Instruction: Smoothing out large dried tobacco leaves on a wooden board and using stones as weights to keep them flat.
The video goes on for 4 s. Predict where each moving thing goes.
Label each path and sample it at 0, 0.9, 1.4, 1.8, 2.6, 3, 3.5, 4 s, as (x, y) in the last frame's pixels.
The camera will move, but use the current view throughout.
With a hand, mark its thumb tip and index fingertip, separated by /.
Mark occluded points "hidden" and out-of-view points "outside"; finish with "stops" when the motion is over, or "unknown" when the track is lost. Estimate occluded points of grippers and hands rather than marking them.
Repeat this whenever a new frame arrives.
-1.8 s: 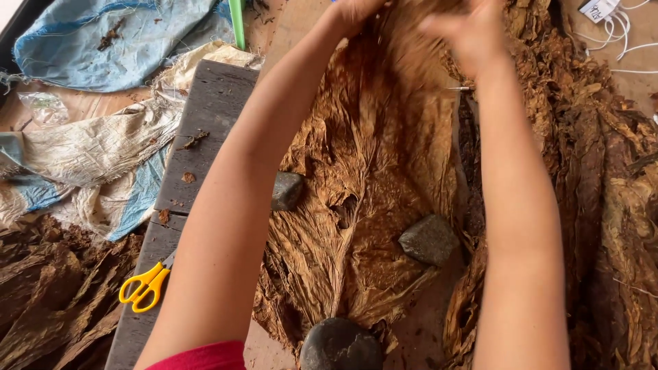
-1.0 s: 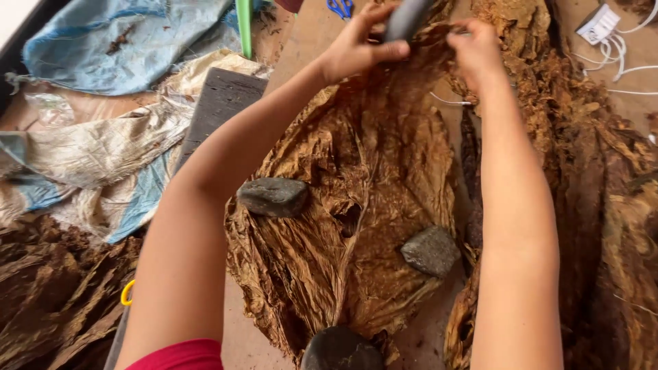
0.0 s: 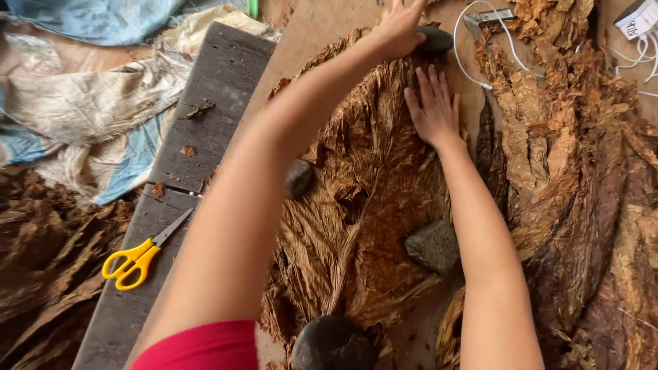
elongated angular gray stone: (297, 179) (257, 179) (317, 79) (310, 89) stops
large rounded dark stone: (333, 345) (333, 345) (333, 345) (333, 345) (326, 274) (288, 265) stops
broad wrinkled tobacco leaf: (365, 195) (364, 178) (365, 182) (356, 184) (360, 197) (356, 192) stops
left hand: (414, 36)/outside (326, 95)/(343, 87) (297, 90)/(321, 28) (282, 219)/(295, 209) (246, 236)/(283, 241) (243, 228)/(249, 223) (291, 174)/(260, 109) (294, 160)/(268, 100)
right hand: (406, 90)/(420, 67) (266, 187)/(276, 139) (312, 92)/(330, 70) (318, 213)/(311, 192) (306, 294)/(329, 242) (298, 288)/(307, 244) (335, 272)/(364, 221) (450, 303)/(476, 306)

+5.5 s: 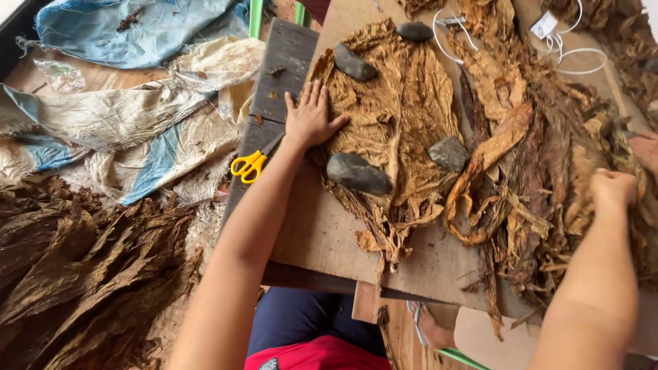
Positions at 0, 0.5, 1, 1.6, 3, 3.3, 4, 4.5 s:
large thick-stemmed tobacco leaf: (588, 180) (597, 146) (608, 106) (463, 130) (470, 73) (459, 111) (479, 60) (494, 20)
left hand: (350, 115)/(324, 83) (352, 115)/(329, 88) (353, 117)/(328, 86) (473, 144)/(466, 94) (449, 60)/(441, 33) (411, 47)/(416, 51) (432, 214)/(452, 235) (423, 110)/(412, 105)

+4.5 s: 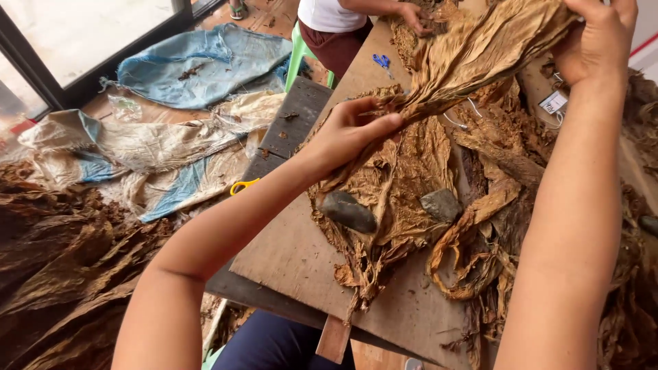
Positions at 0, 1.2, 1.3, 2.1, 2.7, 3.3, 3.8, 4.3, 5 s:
large rounded dark stone: (349, 212) (349, 212) (349, 212) (349, 212) (341, 186) (483, 168) (432, 195) (391, 220) (385, 220)
large thick-stemmed tobacco leaf: (478, 57) (406, 138) (410, 144) (418, 167) (400, 140) (405, 150) (397, 168) (408, 158) (388, 142)
left hand: (397, 120)/(393, 120) (411, 147)/(408, 124) (400, 150)/(406, 139) (399, 165)/(401, 158) (384, 152)/(379, 127) (403, 178)/(397, 137) (394, 227)/(402, 170) (380, 173)/(378, 154) (363, 126)/(380, 131)
right hand: outside (412, 150)/(421, 123) (418, 162)/(418, 141) (435, 205)/(444, 193) (343, 206)/(365, 188) (489, 189)/(461, 159) (427, 208)/(424, 203) (399, 220)/(407, 194) (386, 141)/(404, 134)

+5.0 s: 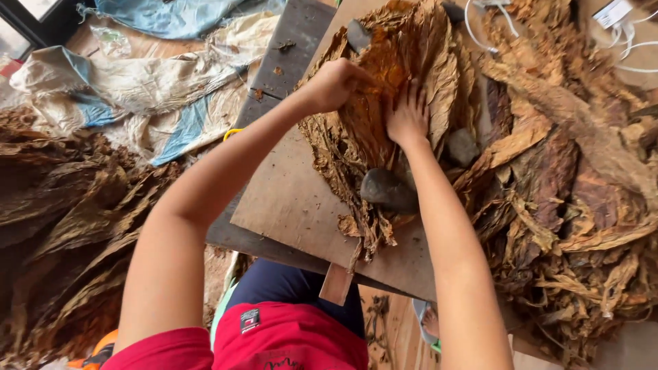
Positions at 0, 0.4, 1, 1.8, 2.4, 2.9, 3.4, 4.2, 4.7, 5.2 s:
elongated angular gray stone: (358, 35) (358, 35) (358, 35) (358, 35) (358, 35) (349, 39) (367, 20) (323, 102) (324, 84) (324, 84)
large rounded dark stone: (389, 191) (389, 191) (389, 191) (389, 191) (389, 191) (389, 191) (389, 191) (389, 191) (389, 191) (382, 170)
large thick-stemmed tobacco leaf: (389, 92) (387, 95) (389, 95) (389, 88) (374, 104) (377, 101) (375, 101) (389, 92) (390, 100) (384, 107)
left hand: (355, 79)/(376, 84) (368, 111)/(368, 88) (342, 111)/(360, 98) (332, 114)/(359, 95) (321, 97)/(327, 87) (310, 116)/(331, 86) (314, 121)/(329, 78) (308, 121)/(322, 76) (346, 153)/(353, 135) (344, 146)/(345, 146)
right hand: (385, 93)/(408, 81) (371, 105)/(400, 89) (370, 105)/(397, 89) (366, 101)/(394, 88) (357, 92)/(374, 73) (356, 45)/(363, 36) (362, 22)/(369, 25) (317, 119)/(317, 95) (374, 138)/(371, 125) (374, 192)/(381, 151)

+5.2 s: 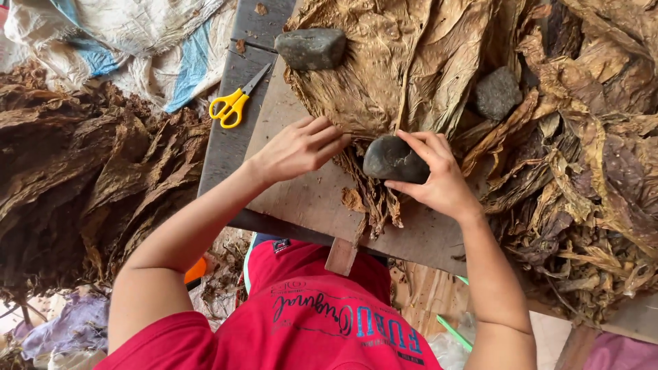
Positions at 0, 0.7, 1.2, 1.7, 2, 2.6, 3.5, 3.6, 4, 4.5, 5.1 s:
large rounded dark stone: (396, 160) (417, 140) (362, 146) (347, 183) stops
rough speckled gray stone: (498, 94) (498, 94) (498, 94) (498, 94) (499, 83) (466, 66) (419, 108) (423, 110) (484, 130) (465, 126) (465, 126)
large thick-stemmed tobacco leaf: (401, 67) (404, 65) (400, 57) (400, 63) (400, 63) (400, 63) (408, 73) (414, 71) (413, 73) (400, 71) (388, 65)
left hand: (343, 140)/(344, 140) (341, 131)/(346, 132) (333, 172)/(340, 172) (449, 171)/(476, 166) (452, 108)/(483, 90) (460, 114)/(478, 40) (407, 133)/(424, 74) (410, 134)/(428, 77) (458, 148)/(498, 95) (456, 40)/(478, 19) outside
right hand: (386, 187)/(396, 133) (409, 140)/(404, 121) (355, 161)/(373, 117) (539, 10)/(528, 9) (533, 64)/(539, 51) (522, 61)/(516, 62) (507, 97)/(507, 96) (517, 94)/(516, 92) (518, 115)/(525, 116) (536, 82)/(535, 80) (480, 4)/outside

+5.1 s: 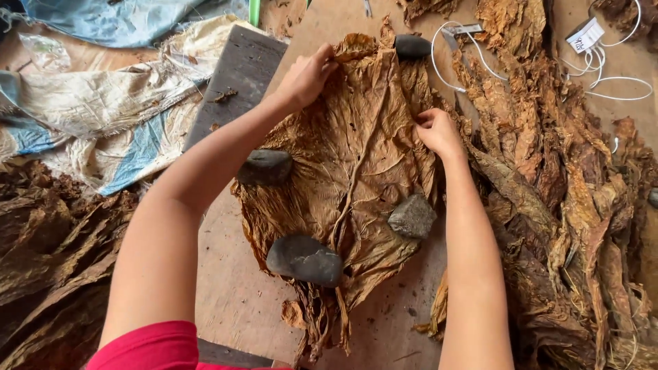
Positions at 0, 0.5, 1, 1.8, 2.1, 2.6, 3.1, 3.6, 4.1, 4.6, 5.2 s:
dark flat oval stone: (412, 46) (412, 46) (412, 46) (412, 46) (412, 46) (417, 47) outside (398, 76) (392, 25) (390, 35) (390, 35)
left hand: (336, 64)/(333, 60) (317, 56)/(310, 60) (305, 59)/(301, 57) (370, 43)/(366, 36) (357, 23)/(346, 27) (407, 52)/(407, 31) outside (378, 85)/(400, 57) (377, 38)/(392, 11) (335, 57)/(324, 65) (331, 64)/(328, 53)
right hand: (417, 128)/(423, 118) (450, 123)/(456, 133) (467, 128)/(469, 128) (398, 67)/(404, 65) (408, 69)/(415, 61) (364, 78)/(375, 53) (369, 59)/(371, 67) (428, 32)/(422, 24) (380, 91)/(386, 73) (428, 111)/(428, 110) (450, 108)/(445, 122)

